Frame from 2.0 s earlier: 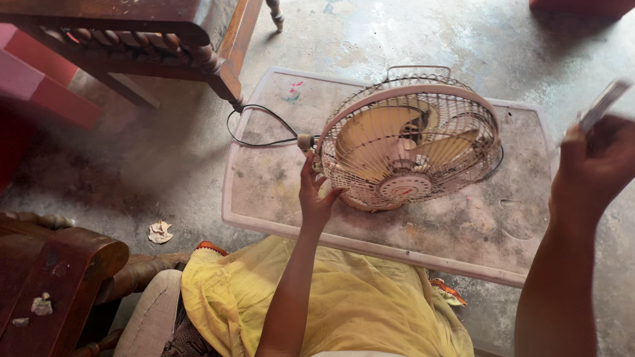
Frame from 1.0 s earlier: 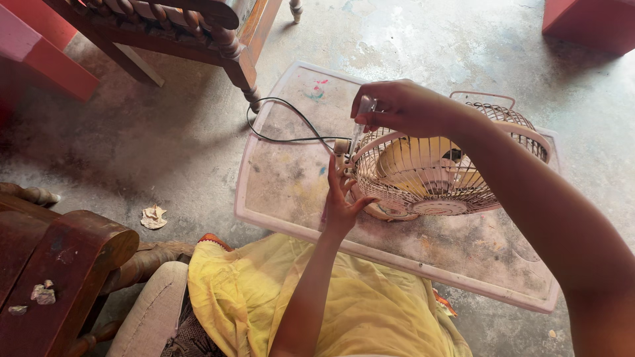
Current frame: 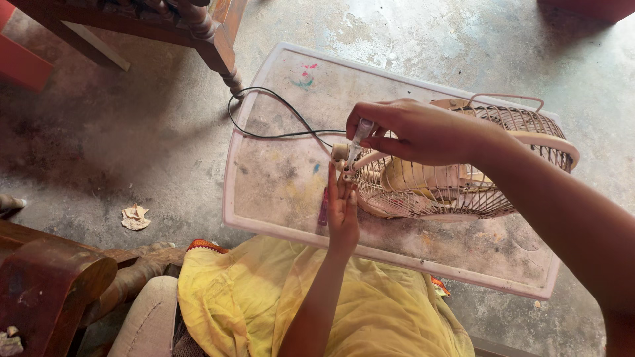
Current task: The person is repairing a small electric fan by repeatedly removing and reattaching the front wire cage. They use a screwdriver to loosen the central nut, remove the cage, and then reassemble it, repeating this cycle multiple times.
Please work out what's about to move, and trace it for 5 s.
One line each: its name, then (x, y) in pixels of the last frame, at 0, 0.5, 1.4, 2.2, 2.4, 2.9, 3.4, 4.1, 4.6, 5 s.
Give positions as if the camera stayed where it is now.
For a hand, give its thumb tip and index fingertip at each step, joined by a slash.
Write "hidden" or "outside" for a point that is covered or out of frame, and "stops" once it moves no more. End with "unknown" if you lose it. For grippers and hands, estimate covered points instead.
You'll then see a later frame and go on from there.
clear-handled screwdriver: (357, 141) (358, 138) (359, 139) (360, 132) (360, 133) (359, 129) (365, 126) (376, 98) (414, 41) (457, 40)
front wire fan cage: (451, 188) (453, 187) (453, 186) (454, 186) (453, 186) (447, 185) (450, 186) (430, 185) (430, 178) (430, 175)
plastic cage rim band: (506, 137) (502, 134) (503, 133) (507, 129) (505, 131) (498, 134) (497, 135) (478, 131) (476, 104) (440, 106)
small electric fan body with blades: (451, 169) (452, 170) (451, 170) (452, 167) (452, 165) (448, 166) (451, 168) (450, 167) (457, 163) (464, 159)
left hand: (354, 192)/(330, 164) (354, 187)/(332, 161) (353, 187)/(332, 161) (353, 187)/(331, 165) (349, 185)/(341, 170) (347, 184)/(342, 173) (349, 183)/(348, 172) (345, 179)/(345, 173) (345, 176)/(344, 171) (347, 173)/(346, 168)
right hand: (361, 143)/(354, 134) (356, 145)/(358, 135) (360, 148)/(353, 132) (364, 138)/(357, 125) (363, 136)/(358, 123) (359, 128)/(359, 114) (364, 123)/(366, 106) (375, 89)/(380, 76) (423, 29)/(428, 27) (461, 22)/(466, 13)

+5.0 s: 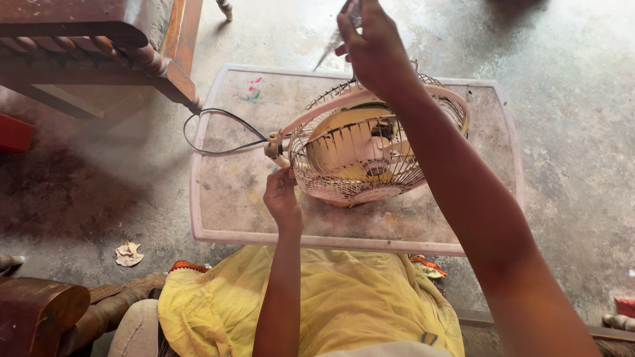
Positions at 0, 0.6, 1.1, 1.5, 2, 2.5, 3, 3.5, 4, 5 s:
clear-handled screwdriver: (338, 35) (368, 29) (364, 37) (383, 43) (458, 26) (599, 99) (456, 208) (466, 210) stops
front wire fan cage: (369, 161) (372, 162) (368, 171) (366, 179) (370, 189) (372, 190) (369, 190) (371, 189) (372, 188) (389, 179)
plastic cage rim band: (362, 95) (391, 96) (382, 111) (389, 131) (418, 131) (410, 171) (491, 262) (507, 222) (475, 228) (481, 147)
small electric fan body with blades: (375, 139) (374, 129) (373, 120) stops
left hand: (292, 173)/(290, 168) (290, 173)/(289, 168) (289, 172)/(288, 167) (290, 177)/(287, 168) (299, 195)/(271, 171) (290, 192)/(286, 171) (285, 191)/(283, 170) (287, 191)/(287, 170) (286, 190)/(287, 171) (273, 178)/(286, 174)
right hand: (336, 19)/(342, 10) (375, 8)/(378, 11) (360, 31)/(371, 25) (380, 44)/(386, 35) (495, 30)/(504, 9) outside (462, 194)/(484, 185) (493, 172)/(469, 177) (463, 178)/(463, 171) (481, 141)/(471, 144)

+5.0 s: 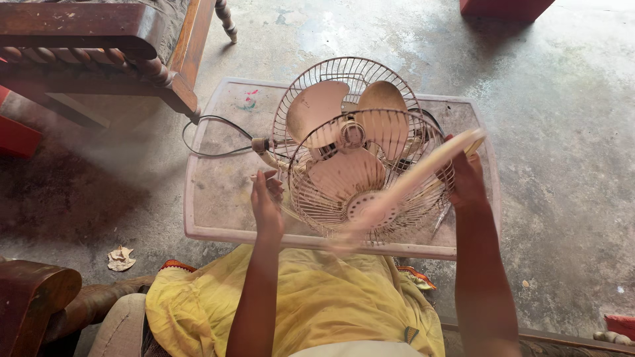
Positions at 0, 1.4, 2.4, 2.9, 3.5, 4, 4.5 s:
front wire fan cage: (369, 178) (357, 142) (348, 142) (348, 141) (348, 140) (348, 140) (349, 152)
plastic cage rim band: (451, 149) (418, 30) (403, 49) (405, 52) (407, 54) (405, 57) (411, 108)
left hand: (260, 175)/(274, 173) (295, 165)/(272, 145) (295, 156)/(267, 143) (296, 155)/(270, 143) (296, 156)/(268, 143) (295, 156)/(267, 144) (296, 177)/(266, 153)
right hand: (451, 143)/(444, 147) (437, 102)/(430, 108) (425, 96)/(414, 98) (426, 95)/(416, 98) (429, 95)/(419, 100) (428, 97)/(419, 104) (434, 128)/(428, 118)

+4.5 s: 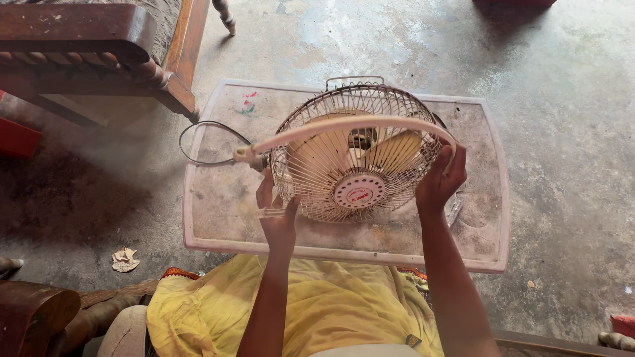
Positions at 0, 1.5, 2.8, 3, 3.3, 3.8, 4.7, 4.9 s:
front wire fan cage: (355, 171) (350, 162) (347, 152) stops
plastic cage rim band: (422, 125) (417, 111) (465, 145) (438, 179) (430, 157) (311, 81) (484, 143) (519, 179)
left hand: (301, 196)/(269, 170) (270, 179)/(273, 170) stops
right hand: (447, 147)/(440, 135) (444, 138)/(435, 130) (445, 181)/(437, 178) (424, 191)/(432, 187) (425, 185)/(435, 176) (381, 193)/(375, 187) (413, 202)/(417, 190) (415, 198)/(412, 197)

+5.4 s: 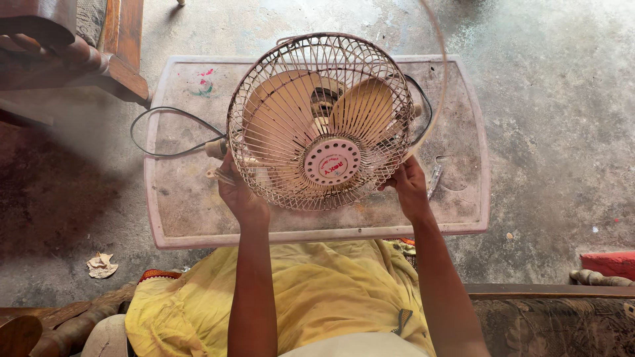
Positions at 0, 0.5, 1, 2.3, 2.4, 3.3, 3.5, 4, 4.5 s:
plastic cage rim band: (443, 89) (437, 84) (421, 66) (377, 36) (376, 37) (374, 43) (372, 42) (369, 31) (373, 29)
right hand: (398, 162)/(390, 158) (406, 153)/(405, 144) (413, 141)/(421, 117) (414, 114)/(412, 102) (416, 110)/(411, 97) (408, 77)/(400, 64) (408, 76)/(399, 63) (410, 70)/(400, 60) (411, 70)/(402, 57)

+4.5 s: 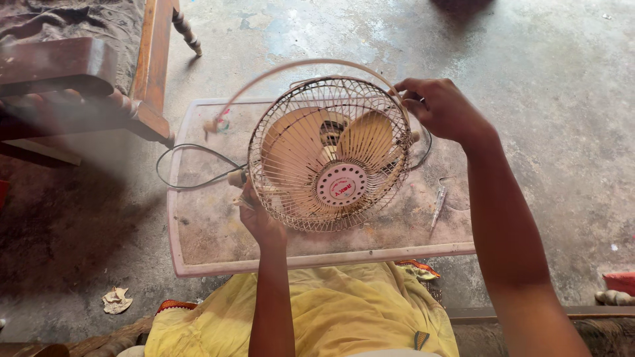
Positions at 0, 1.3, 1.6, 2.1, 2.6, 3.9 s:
front wire fan cage: (330, 157) (325, 155) (325, 156) (328, 158) (329, 159) (324, 177)
plastic cage rim band: (367, 69) (366, 70) (361, 78) (342, 77) (316, 81) (333, 78)
left hand: (253, 192)/(252, 177) (250, 194)/(248, 178) (250, 194)/(248, 180) (251, 194)/(251, 180) (252, 194)/(251, 182) (247, 194)/(247, 199)
right hand: (404, 103)/(394, 92) (398, 107)/(392, 100) (394, 102)/(388, 96) (370, 89)/(348, 76) (315, 84)/(306, 76) (245, 139)/(251, 131)

